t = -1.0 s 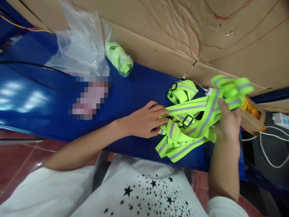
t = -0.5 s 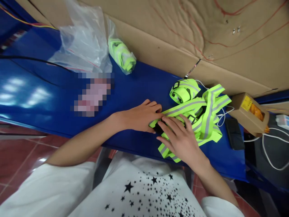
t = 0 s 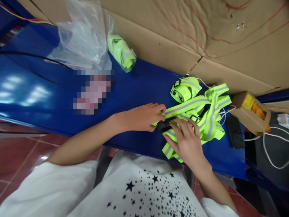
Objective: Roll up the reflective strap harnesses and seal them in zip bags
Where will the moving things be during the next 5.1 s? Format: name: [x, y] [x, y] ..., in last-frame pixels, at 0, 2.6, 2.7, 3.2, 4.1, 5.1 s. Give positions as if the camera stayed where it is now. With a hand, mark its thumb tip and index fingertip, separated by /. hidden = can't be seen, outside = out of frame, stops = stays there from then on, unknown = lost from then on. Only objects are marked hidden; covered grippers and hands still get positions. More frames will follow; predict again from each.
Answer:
neon green reflective strap harness: [196, 115] hidden [192, 105] [174, 108] [206, 111] [211, 95]

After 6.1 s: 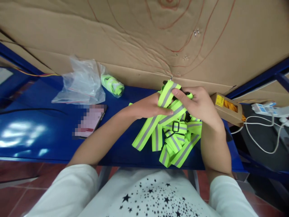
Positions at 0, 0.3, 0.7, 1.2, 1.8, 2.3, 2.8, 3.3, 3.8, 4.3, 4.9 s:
neon green reflective strap harness: [167, 108] [167, 108] [164, 110] [172, 106] [169, 108] [178, 105] [170, 110] [175, 104] [171, 108] [165, 108] [181, 95]
left hand: [174, 114]/[176, 107] [174, 119]/[178, 111] [174, 118]/[177, 111] [181, 122]/[184, 120] [178, 118]/[180, 113] [180, 127]/[183, 129] [176, 126]/[181, 124] [177, 127]/[183, 121] [172, 128]/[177, 122] [172, 121]/[178, 119] [182, 123]/[186, 116]
right hand: [170, 92]/[177, 104] [174, 85]/[176, 90] [171, 91]/[168, 89] [177, 85]/[177, 88] [161, 106]/[161, 91] [185, 80]/[176, 93] [163, 117]/[162, 105] [174, 93]/[178, 99] [173, 89]/[171, 89] [159, 109]/[159, 90] [176, 91]/[182, 73]

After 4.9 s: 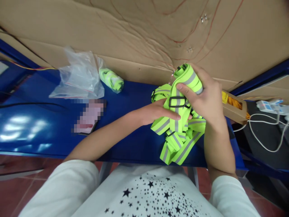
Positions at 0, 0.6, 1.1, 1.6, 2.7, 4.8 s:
neon green reflective strap harness: [184, 90] [185, 101] [175, 98] [172, 95] [172, 92] hidden
clear zip bag: [81, 72] [81, 72] [81, 72] [81, 72] [81, 72] [135, 117]
left hand: [184, 120]/[188, 113] [179, 122]/[176, 123] [176, 116]/[166, 113] [176, 112]/[168, 110] [180, 112]/[177, 68] [143, 112]/[141, 115]
right hand: [179, 86]/[185, 66] [193, 81]/[182, 89] [176, 81]/[176, 80] [162, 100]/[165, 80] [173, 76]/[166, 76] unknown

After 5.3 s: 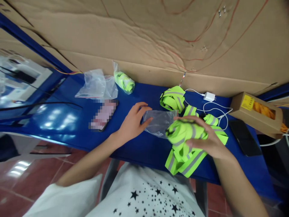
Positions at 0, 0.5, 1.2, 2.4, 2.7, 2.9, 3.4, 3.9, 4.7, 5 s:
neon green reflective strap harness: [184, 134] [172, 142] [171, 141] [194, 119] [191, 120] [186, 125] [181, 131] [179, 133] [174, 128] [172, 131]
clear zip bag: [160, 123] [153, 124] [153, 124] [150, 128] [148, 126] [149, 125] [148, 127] [150, 128] [148, 129] [147, 129]
left hand: [152, 118]/[152, 110] [138, 126]/[138, 125] [137, 131]/[136, 125] [169, 140]/[172, 116] [173, 141]/[174, 112] [175, 143]/[175, 109] [177, 147]/[178, 115] [178, 151]/[185, 126] [175, 143]/[180, 114] [174, 143]/[181, 117]
right hand: [180, 139]/[179, 118] [166, 142]/[166, 131] [164, 141]/[166, 130] [193, 116]/[194, 108] [190, 118]/[193, 107] [188, 124]/[187, 111] [177, 132]/[179, 119] [172, 137]/[178, 123] [169, 132]/[172, 117] [172, 137]/[168, 125]

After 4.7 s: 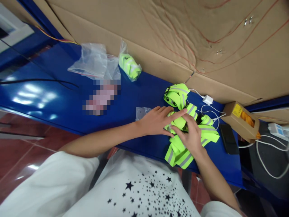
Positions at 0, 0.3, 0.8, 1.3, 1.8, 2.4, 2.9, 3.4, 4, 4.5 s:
neon green reflective strap harness: [177, 122] [175, 125] [174, 127] [146, 127] [152, 127] [152, 124] [154, 121] [155, 126] [157, 130] [158, 135]
clear zip bag: [154, 119] [154, 119] [153, 120] [149, 126] [157, 123] [159, 120] [160, 117] [160, 121] [161, 125] [162, 130]
left hand: [174, 137]/[185, 110] [174, 137]/[186, 113] [178, 136]/[190, 117] [176, 139]/[202, 132] [170, 115]/[175, 117] [169, 116]/[169, 115] [163, 99]/[165, 105] [166, 103]/[166, 108] [167, 109]/[168, 113] [171, 114]/[170, 118]
right hand: [172, 126]/[179, 112] [173, 131]/[174, 119] [170, 125]/[173, 117] [160, 154]/[159, 133] [171, 135]/[171, 129] [176, 128]/[181, 122] [179, 124]/[181, 127] [179, 127]/[183, 130] [177, 129]/[181, 132] [175, 130]/[177, 130]

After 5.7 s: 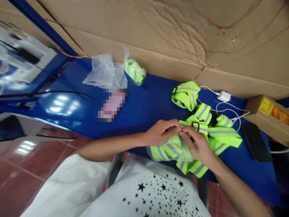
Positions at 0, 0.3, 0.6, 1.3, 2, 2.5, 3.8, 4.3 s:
neon green reflective strap harness: [166, 149] [172, 136] [155, 82] [150, 80] stops
neon green reflective strap harness: [205, 145] [205, 145] [205, 145] [205, 145] [205, 145] [205, 145] [199, 136] [198, 131]
clear zip bag: [169, 148] [177, 134] [156, 76] [150, 77] stops
clear zip bag: [103, 71] [103, 71] [103, 71] [100, 73] [108, 71] [151, 103] stops
left hand: [182, 130]/[178, 134] [179, 146]/[183, 116] [158, 76]/[142, 59] [97, 77]/[100, 74] [115, 77]/[119, 71] [181, 130]/[185, 115] [181, 125]/[180, 105] [180, 123]/[182, 106]
right hand: [181, 134]/[180, 137] [197, 125]/[193, 124] [196, 124]/[192, 120] [183, 130]/[181, 129] [207, 125]/[201, 121] [216, 138]/[209, 133] [209, 133]/[195, 125] [194, 120]/[196, 108]

